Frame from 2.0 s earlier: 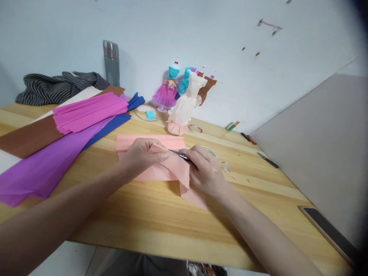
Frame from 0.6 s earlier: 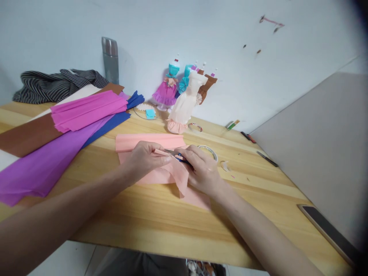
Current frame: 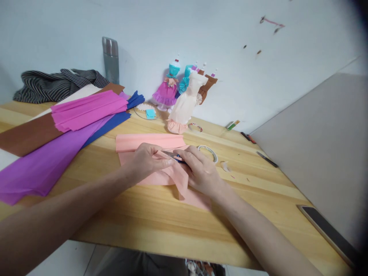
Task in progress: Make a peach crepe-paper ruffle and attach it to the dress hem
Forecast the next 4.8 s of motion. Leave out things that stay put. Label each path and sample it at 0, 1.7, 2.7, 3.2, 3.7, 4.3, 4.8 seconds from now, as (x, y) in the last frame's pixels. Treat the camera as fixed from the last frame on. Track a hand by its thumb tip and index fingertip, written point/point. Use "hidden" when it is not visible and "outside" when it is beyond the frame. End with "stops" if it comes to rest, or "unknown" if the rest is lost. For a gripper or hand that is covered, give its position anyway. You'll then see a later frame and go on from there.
folded peach crepe paper sheet: (160, 146) hidden (154, 149) (86, 87) (99, 120) (84, 122) (83, 128)
peach crepe paper strip: (181, 180) (184, 192) (211, 160) (208, 160) (202, 161) (198, 165) (191, 181)
blue thread snips: (177, 158) (177, 167) (211, 140) (207, 140) (201, 144) (194, 147) (187, 164)
right hand: (179, 162)/(172, 154) (173, 170)/(178, 171) (203, 146)/(210, 151) (200, 146)/(207, 150) (193, 150)/(200, 154) (187, 153)/(194, 156) (184, 169)/(185, 175)

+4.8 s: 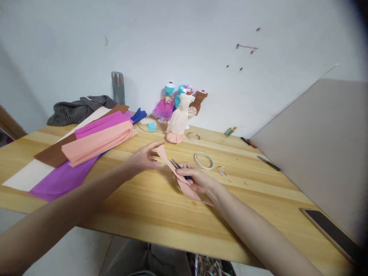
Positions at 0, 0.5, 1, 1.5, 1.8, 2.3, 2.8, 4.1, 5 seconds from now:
peach crepe paper strip: (183, 182) (179, 180) (177, 183) (166, 175) (169, 176) (166, 176) (167, 179) (168, 179) (171, 180)
blue thread snips: (179, 169) (187, 166) (183, 171) (179, 172) (177, 166) (174, 170) stops
left hand: (164, 165)/(163, 143) (165, 161)/(161, 162) (167, 166)/(164, 167) (166, 170)/(164, 167) (166, 173)/(164, 169) (167, 171)/(165, 171) (167, 175)/(167, 176) (167, 174)/(167, 176) (165, 169)/(166, 172)
right hand: (176, 173)/(179, 178) (183, 163)/(180, 171) (173, 174)/(179, 180) (170, 174)/(178, 180) (173, 169)/(175, 175) (171, 172)/(173, 174) (170, 174)/(172, 178) (171, 172)/(174, 178) (172, 172)/(178, 180)

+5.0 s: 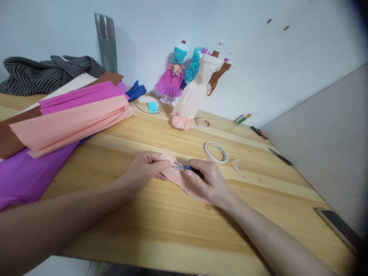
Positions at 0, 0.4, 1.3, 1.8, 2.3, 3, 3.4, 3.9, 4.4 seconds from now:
peach crepe paper strip: (182, 181) (182, 181) (187, 188) (188, 188) (189, 202) (190, 210) (197, 207) (200, 195) (194, 179)
blue thread snips: (186, 168) (186, 166) (182, 166) (183, 165) (195, 158) (194, 162) (227, 149) (355, 244) outside
left hand: (174, 166)/(175, 169) (174, 168)/(178, 172) (175, 172)/(174, 181) (176, 172)/(172, 182) (176, 180)/(176, 191) (173, 185)/(163, 188) (175, 178)/(174, 188) (175, 161)/(171, 169) (167, 152)/(165, 159)
right hand: (184, 171)/(190, 180) (182, 168)/(190, 179) (181, 169)/(187, 180) (182, 168)/(191, 179) (190, 167)/(181, 162) (184, 167)/(190, 175) (219, 154)/(219, 160) (309, 226)/(305, 207) (343, 251)/(332, 245)

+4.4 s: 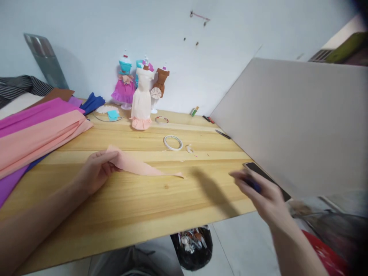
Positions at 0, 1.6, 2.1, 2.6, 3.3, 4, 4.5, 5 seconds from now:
peach crepe paper strip: (145, 169) (148, 167) (131, 140) (116, 117) (173, 139) (216, 158) (204, 167) (201, 165)
blue thread snips: (251, 181) hidden (163, 161) (167, 167) stops
left hand: (120, 154)/(118, 160) (129, 143)/(128, 151) (118, 115)/(119, 121) (123, 141)/(120, 144) (183, 138)/(177, 145) (139, 130)/(135, 135) (153, 146)/(155, 149) (160, 148)/(160, 153)

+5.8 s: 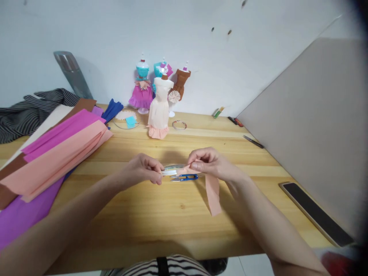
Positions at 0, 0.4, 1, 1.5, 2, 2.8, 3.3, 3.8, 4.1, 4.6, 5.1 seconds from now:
peach crepe paper strip: (212, 184) (200, 194) (194, 199) (184, 201) (178, 206) (172, 193) (172, 207) (173, 212) (172, 209) (172, 204) (171, 199)
white tape roll: (174, 169) (156, 158) (156, 162) (152, 163) (146, 161) (140, 153) (139, 155) (140, 162) (142, 159) (138, 153) (142, 159)
left hand: (162, 180)/(159, 183) (151, 172)/(150, 183) (150, 173)/(146, 181) (144, 176)/(141, 184) (145, 167)/(130, 169) (138, 163)/(140, 166) (137, 163)/(141, 165) (141, 169)/(147, 170) (142, 167)/(147, 166) (140, 167)/(145, 168) (140, 168)/(144, 166)
right hand: (189, 166)/(188, 167) (177, 164)/(174, 167) (166, 180)/(173, 184) (159, 180)/(164, 178) (163, 192)/(164, 192) (164, 174)/(168, 174) (162, 178)/(141, 157) (157, 179)/(140, 162) (156, 178)/(141, 160) (155, 189)/(142, 170) (152, 174)/(163, 180)

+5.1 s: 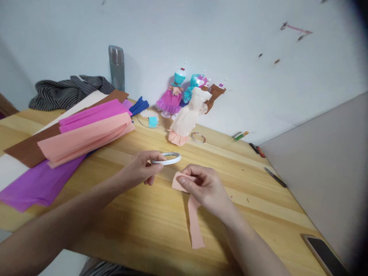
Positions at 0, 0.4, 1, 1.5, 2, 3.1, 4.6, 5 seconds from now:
white tape roll: (167, 158) (164, 158) (166, 159) (164, 159) (159, 154) (163, 159) (164, 161) (162, 157)
left hand: (163, 166)/(165, 166) (161, 166)/(164, 170) (164, 173)/(168, 173) (163, 172)/(163, 176) (159, 166)/(160, 168) (164, 171)/(165, 176) (167, 174)/(169, 175) (163, 170)/(163, 171)
right hand: (177, 176)/(185, 186) (172, 175)/(184, 186) (169, 174)/(174, 184) (170, 177)/(172, 188) (173, 173)/(172, 178) (172, 173)/(167, 172) (171, 173)/(167, 173) (171, 169)/(175, 158)

